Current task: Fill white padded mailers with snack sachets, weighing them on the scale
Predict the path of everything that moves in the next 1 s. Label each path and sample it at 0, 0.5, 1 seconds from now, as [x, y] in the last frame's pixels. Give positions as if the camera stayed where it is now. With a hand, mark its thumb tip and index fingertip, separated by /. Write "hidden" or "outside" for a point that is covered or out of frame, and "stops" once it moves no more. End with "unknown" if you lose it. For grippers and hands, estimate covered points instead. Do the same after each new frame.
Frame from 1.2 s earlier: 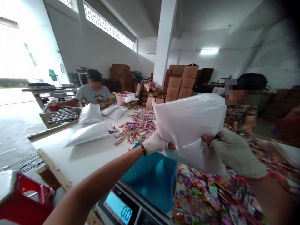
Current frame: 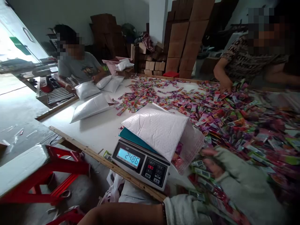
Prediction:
right hand: [210, 160]/[204, 150] [197, 158]/[189, 157] [217, 165]/[210, 158]

